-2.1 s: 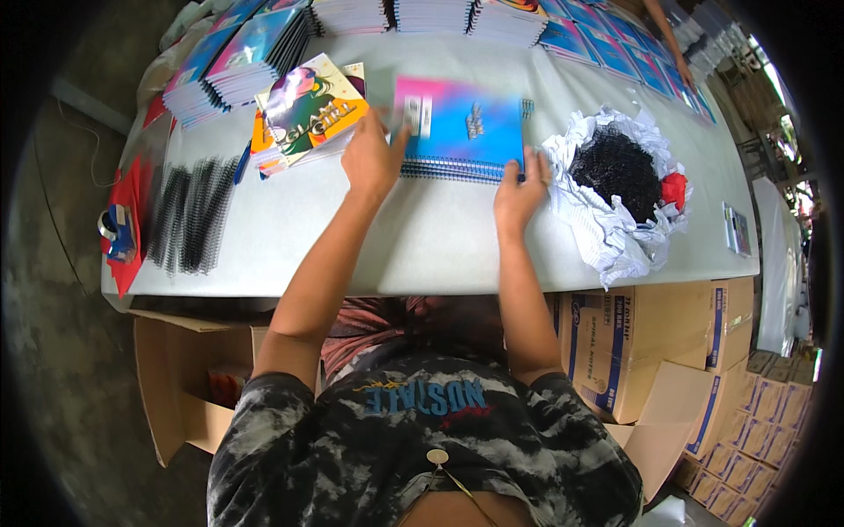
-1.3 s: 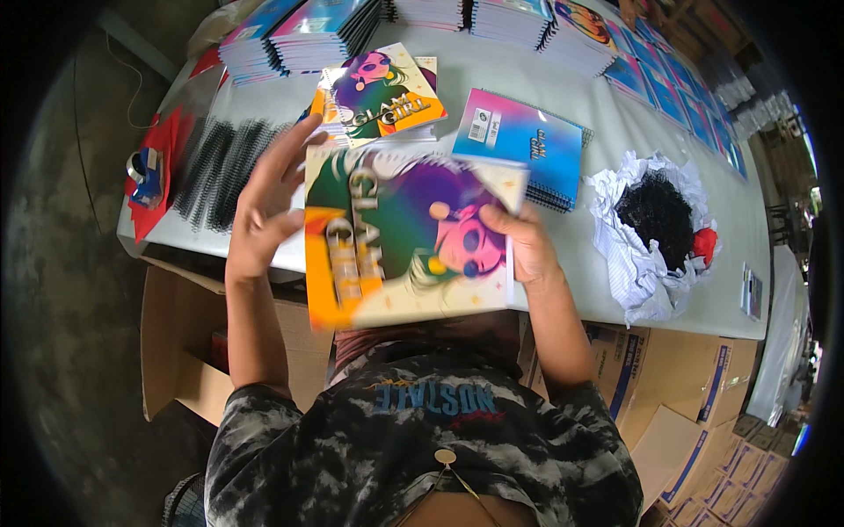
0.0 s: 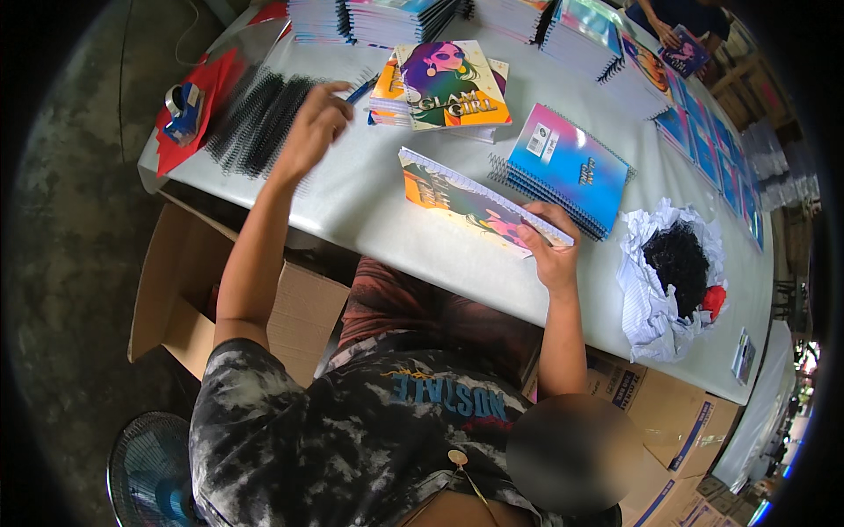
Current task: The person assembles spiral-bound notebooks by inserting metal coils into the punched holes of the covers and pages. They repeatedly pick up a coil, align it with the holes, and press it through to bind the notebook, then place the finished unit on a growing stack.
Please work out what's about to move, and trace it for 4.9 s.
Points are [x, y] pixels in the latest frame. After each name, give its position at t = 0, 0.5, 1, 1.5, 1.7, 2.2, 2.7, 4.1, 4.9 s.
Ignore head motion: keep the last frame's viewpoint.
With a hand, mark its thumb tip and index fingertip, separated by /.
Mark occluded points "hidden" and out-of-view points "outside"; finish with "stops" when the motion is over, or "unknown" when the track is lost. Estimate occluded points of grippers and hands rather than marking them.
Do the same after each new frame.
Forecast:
Glam Girl notebook: [480, 207] [476, 201] [474, 201] [470, 207] [464, 214] [461, 220] [428, 244] [443, 237] [468, 190]
black spiral coil: [332, 108] [368, 162] [362, 159] [351, 144] [348, 147] [340, 134] [327, 170] [402, 185] [467, 172]
left hand: [338, 111]/[351, 95] [385, 153]/[385, 166] [388, 129]/[383, 165] [393, 154]/[401, 134] [391, 164]/[401, 139] [408, 244]/[405, 165] [412, 279]/[396, 204] [456, 296]/[466, 189] [492, 305]/[496, 229]
right hand: [521, 228]/[522, 208] [517, 222]/[518, 200] [515, 227]/[514, 205] [509, 232]/[508, 209] [506, 237]/[501, 216] [500, 244]/[492, 224] [466, 262]/[462, 239] [455, 253]/[456, 221] [462, 250]/[486, 200]

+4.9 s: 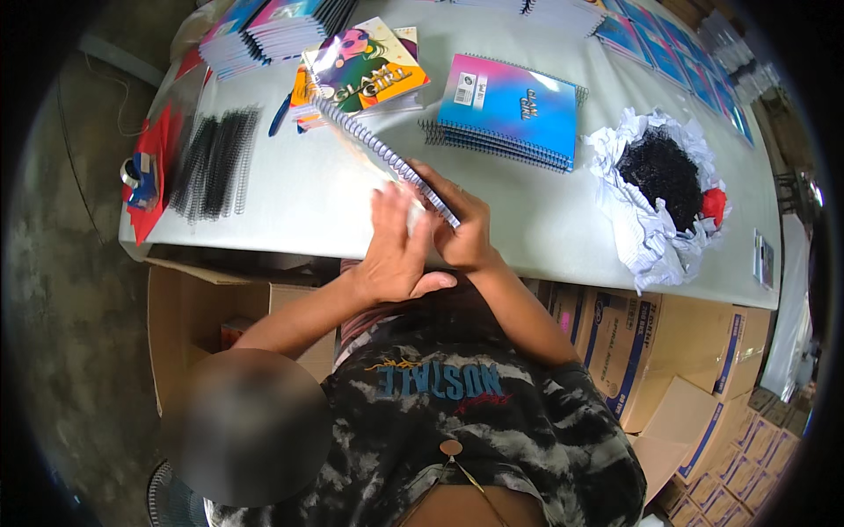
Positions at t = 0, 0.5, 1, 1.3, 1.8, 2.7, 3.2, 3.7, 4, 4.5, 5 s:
Glam Girl notebook: [389, 165] [448, 214] [500, 126] [519, 102] [512, 99] stops
Glam Girl notebook: [364, 65] [364, 65] [364, 65] [364, 65] [364, 60] [421, 167] [421, 162] [425, 159] [429, 159] [422, 173] [402, 209]
black spiral coil: [378, 148] [483, 165] [519, 91] [530, 66] [522, 63] stops
black spiral coil: hidden hidden hidden hidden hidden hidden [250, 137] [296, 138] [284, 133] [279, 135] [283, 161]
left hand: [453, 273]/[427, 194] [417, 162]/[425, 148] [456, 100]/[445, 81] [471, 89]/[455, 79] [402, 101]/[391, 70] [361, 183]/[363, 163] [254, 131]/[256, 128] [317, 130]/[325, 147] [321, 132]/[322, 112] [344, 148]/[330, 89] [357, 220]/[283, 149]
right hand: [405, 226]/[409, 168] [451, 170]/[460, 168] [597, 127]/[617, 107] [588, 136]/[583, 124] [570, 131]/[593, 129] [455, 176]/[454, 161] [464, 178]/[458, 154] [467, 170]/[461, 146] [467, 169]/[461, 145] [466, 184]/[453, 162] [438, 224]/[427, 204]

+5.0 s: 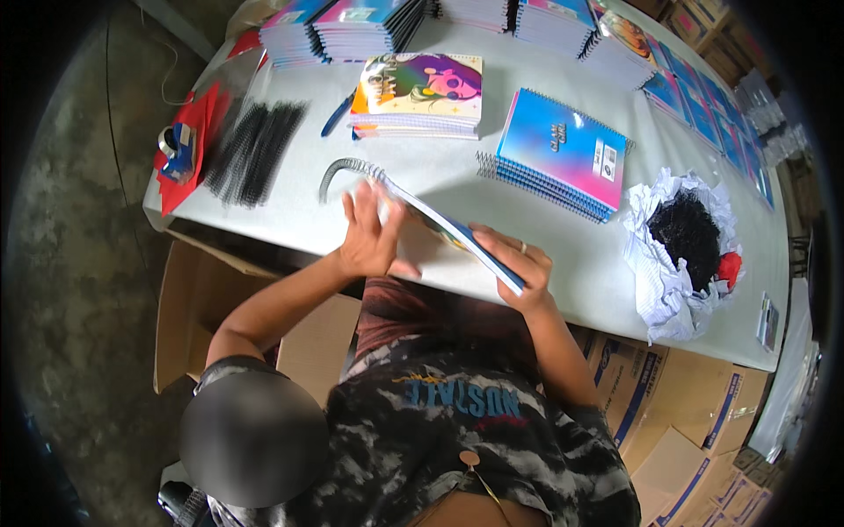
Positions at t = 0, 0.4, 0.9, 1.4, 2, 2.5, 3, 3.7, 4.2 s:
Glam Girl notebook: [451, 233] [428, 240] [446, 238] [429, 249] [424, 252] [423, 212] [416, 198] [500, 268] [484, 261]
black spiral coil: [346, 163] [323, 179] [357, 174] [341, 207] [376, 218] [396, 185] [421, 183] [538, 218] [527, 228]
left hand: [408, 236]/[348, 152] [335, 203]/[276, 147] [413, 283]/[398, 208] [401, 244]/[338, 137] [442, 288]/[407, 177] [457, 320]/[467, 240] [479, 314]/[483, 236] [457, 185]/[459, 160] [455, 208]/[465, 189]
right hand: [485, 254]/[480, 234] [473, 262]/[468, 242] [474, 265]/[470, 244] [466, 263]/[458, 241] [454, 258]/[444, 236] [459, 245]/[456, 213] [453, 248]/[453, 213] [478, 204]/[488, 196] [478, 218]/[484, 205]

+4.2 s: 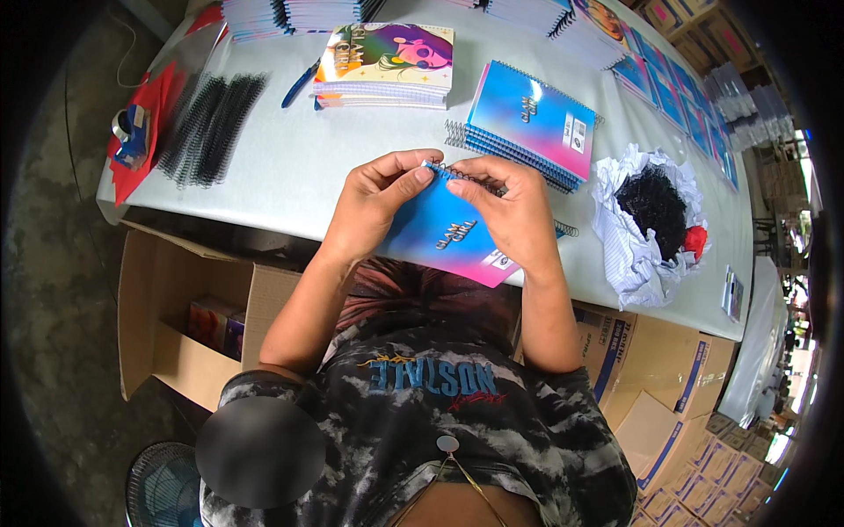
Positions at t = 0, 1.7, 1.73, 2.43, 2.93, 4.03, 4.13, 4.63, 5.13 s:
Glam Girl notebook: [459, 229] [540, 118] stops
Glam Girl notebook: [386, 55] [386, 55] [386, 55] [388, 119] [446, 176] [445, 165] [445, 164] [444, 174] [431, 195]
black spiral coil: [504, 194] [560, 82] [558, 81] [553, 89] stops
black spiral coil: hidden hidden hidden hidden hidden [327, 116] [326, 120] [312, 94] [331, 114]
left hand: [427, 176]/[436, 158] [463, 111]/[463, 100] [466, 112]/[466, 100] [365, 153]/[392, 133] [355, 166]/[364, 146] [349, 108]/[343, 139] [350, 102]/[342, 140] [356, 133]/[362, 113] [389, 195]/[368, 117]
right hand: [451, 186]/[456, 173] [581, 162]/[586, 158] [581, 162]/[585, 158] [515, 168]/[514, 154] [471, 200]/[469, 180] [487, 184]/[486, 162] [487, 186]/[483, 165] [486, 196]/[485, 175] [469, 215]/[462, 192]

